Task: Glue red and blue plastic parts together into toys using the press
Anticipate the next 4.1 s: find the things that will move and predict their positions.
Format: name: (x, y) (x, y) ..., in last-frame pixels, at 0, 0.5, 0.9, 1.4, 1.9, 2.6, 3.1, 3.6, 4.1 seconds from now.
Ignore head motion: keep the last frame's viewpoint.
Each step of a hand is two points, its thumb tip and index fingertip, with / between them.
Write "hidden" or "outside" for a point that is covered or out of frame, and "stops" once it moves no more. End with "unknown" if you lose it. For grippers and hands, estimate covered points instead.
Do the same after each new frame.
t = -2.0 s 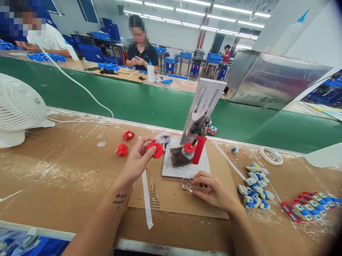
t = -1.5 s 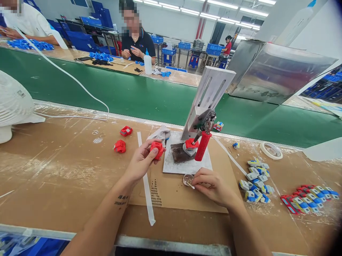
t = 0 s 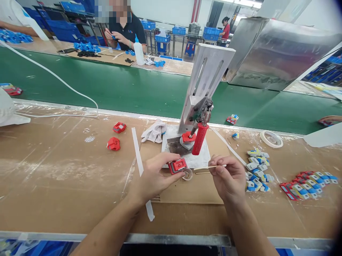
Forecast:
red plastic toy body: (177, 166) (184, 175) (183, 175) (182, 175) (179, 174) stops
thin glue swab: (207, 167) (198, 169) (197, 169) (198, 170) (198, 167) (198, 168) (197, 172) (196, 172) (201, 171)
left hand: (183, 172)/(181, 161) (191, 183)/(191, 170) (190, 183)/(189, 171) (188, 181)/(188, 169) (186, 178)/(186, 168) stops
right hand: (218, 167)/(218, 167) (204, 168)/(204, 169) (203, 169)/(204, 169) (203, 168)/(205, 169) (204, 167)/(206, 167) (204, 167)/(205, 168) (202, 172)/(204, 172) (201, 172)/(202, 173) (209, 171)/(211, 171)

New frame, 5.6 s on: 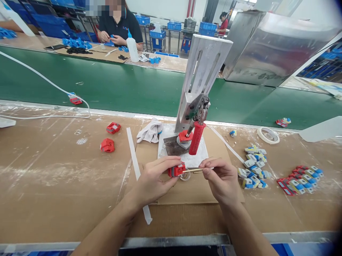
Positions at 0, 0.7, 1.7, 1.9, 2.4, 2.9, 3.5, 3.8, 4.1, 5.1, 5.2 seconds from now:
red plastic toy body: (176, 170) (177, 170) (173, 170) (173, 171) (171, 167) (170, 167) (167, 167) (173, 173) (181, 181) (177, 194) (176, 195)
thin glue swab: (197, 169) (192, 170) (194, 168) (195, 168) (199, 174) (189, 180) (189, 180) (189, 180) hidden hidden hidden
blue, grey and yellow toy part: hidden hidden hidden hidden hidden hidden (250, 183) (261, 187) (248, 197) (190, 195) (190, 197)
left hand: (178, 173)/(184, 166) (179, 174)/(183, 165) (175, 172)/(181, 165) (175, 174)/(182, 166) (174, 172)/(175, 163) (170, 174)/(173, 161) (171, 172)/(170, 158) (176, 179)/(174, 164) (185, 189)/(184, 174) (188, 208)/(189, 188) (188, 211)/(189, 192)
right hand: (202, 169)/(207, 168) (195, 170)/(197, 170) (197, 168)/(197, 169) (198, 167)/(197, 169) (202, 173)/(202, 175) (211, 180)/(207, 168) (248, 186)/(245, 178) (254, 188)/(255, 179) (250, 209)/(258, 190) (199, 200)/(185, 192) (198, 201)/(184, 194)

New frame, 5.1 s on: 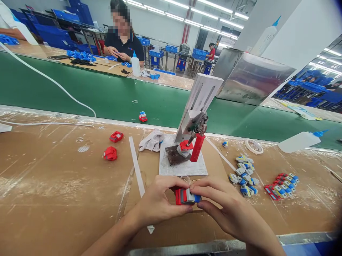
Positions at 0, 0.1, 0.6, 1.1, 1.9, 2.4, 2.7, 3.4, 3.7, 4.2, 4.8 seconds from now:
red plastic toy body: (182, 196) (181, 198) (177, 192) (177, 181) (176, 186) (188, 199) (188, 194) (182, 156) (183, 155) (179, 156) (202, 214)
blue, grey and yellow toy part: (193, 197) (193, 198) (190, 194) (187, 192) (183, 201) (190, 215) (190, 210) (182, 166) (183, 164) (174, 165) (192, 234)
assembled red and blue toy: (185, 146) (185, 146) (185, 146) (185, 146) (185, 146) (185, 146) (185, 146) (185, 146) (185, 146) (185, 146) (225, 192)
red press lever: (197, 148) (197, 148) (197, 148) (197, 148) (197, 148) (197, 148) (197, 148) (209, 156) (239, 77) (229, 75) (229, 75)
left hand: (192, 209)/(192, 191) (192, 212)/(192, 195) (189, 206)/(181, 170) (180, 188)/(176, 185) (192, 207)/(183, 181) (197, 225)/(198, 188) (201, 231)/(197, 187) (181, 175)/(187, 159) (184, 172)/(186, 157) (176, 178)/(182, 156) outside/(209, 206)
right hand: (201, 200)/(190, 193) (201, 201)/(189, 196) (195, 209)/(188, 189) (186, 203)/(190, 194) (200, 209)/(189, 208) (194, 233)/(189, 187) (195, 224)/(189, 185) (223, 181)/(204, 162) (340, 75)/(275, 41) (208, 161)/(204, 157) (224, 197)/(254, 197)

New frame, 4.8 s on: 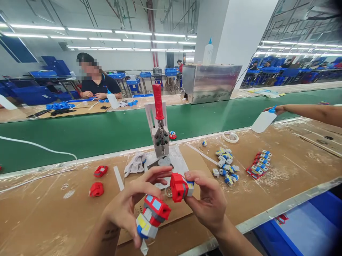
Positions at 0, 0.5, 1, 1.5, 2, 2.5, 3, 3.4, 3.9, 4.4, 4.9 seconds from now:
red plastic toy body: (156, 210) (136, 167) (141, 160) (138, 166) (143, 164) (145, 163) (144, 162) (147, 160) (149, 158) (155, 156) (163, 157)
blue, grey and yellow toy part: (145, 228) (135, 178) (144, 169) (145, 168) (149, 168) (152, 167) (151, 165) (154, 163) (157, 161) hidden hidden
assembled red and blue toy: (182, 187) (241, 179) (251, 172) stops
dark metal jig with grey pad: (159, 169) (159, 169) (159, 169) (159, 169) (161, 168) (162, 168) (163, 168) (164, 168) (166, 167) stops
left hand: outside/(161, 202) (138, 179)/(134, 164) (142, 168)/(139, 154) (147, 166)/(141, 161) (151, 165)/(145, 161) (152, 165)/(147, 161) (153, 164)/(146, 158) (154, 162)/(148, 157) (157, 160)/(152, 154) (161, 160)/(157, 151) (165, 162)/(164, 152)
right hand: (184, 191)/(193, 183) (244, 182)/(250, 174) (252, 174)/(254, 171) (173, 173)/(172, 159) (168, 174)/(164, 157) (169, 173)/(165, 157) (170, 171)/(168, 155) (169, 171)/(168, 154) (169, 170)/(169, 155) (167, 169)/(169, 154) (178, 123)/(181, 111)

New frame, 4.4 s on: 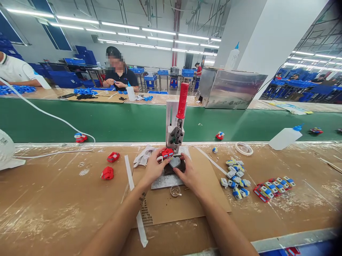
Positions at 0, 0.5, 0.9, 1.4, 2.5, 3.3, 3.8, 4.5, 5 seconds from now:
red plastic toy body: (167, 153) (174, 156) stops
thin glue swab: (177, 193) (177, 193) (177, 193) (177, 193) (177, 193) (176, 194) (178, 189) (181, 184) (181, 182)
red press lever: (182, 101) (182, 101) (189, 122) (184, 162) (178, 156) stops
red plastic toy body: (107, 174) (107, 174) (107, 174) (107, 174) (108, 174) (148, 169) (150, 168) (155, 173) (158, 175)
left hand: (171, 158)/(168, 149) (175, 161)/(175, 151) (174, 161)/(175, 150) (173, 161)/(175, 150) (111, 175)/(108, 169) (145, 169)/(143, 158) (151, 174)/(147, 163) (159, 179)/(154, 169) (162, 181)/(158, 169)
right hand: (175, 169)/(179, 154) (199, 125)/(204, 113) (181, 126)/(180, 112) (179, 155)/(175, 151) (194, 171)/(190, 172) (180, 197)/(175, 195) (178, 190)/(175, 193) (182, 183)/(182, 184) (183, 180)/(185, 181)

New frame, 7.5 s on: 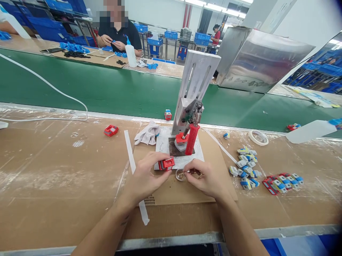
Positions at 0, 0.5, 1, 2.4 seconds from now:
thin glue swab: (186, 172) (192, 167) (188, 169) (197, 168)
red plastic toy body: (166, 164) (175, 169) (175, 170) (170, 168)
left hand: (167, 169)/(171, 160) (177, 173)/(182, 167) (178, 174)/(182, 168) (173, 171)/(178, 165)
right hand: (187, 173)/(185, 175) (196, 166)/(199, 167) (190, 169)/(193, 169) (200, 168)/(202, 169)

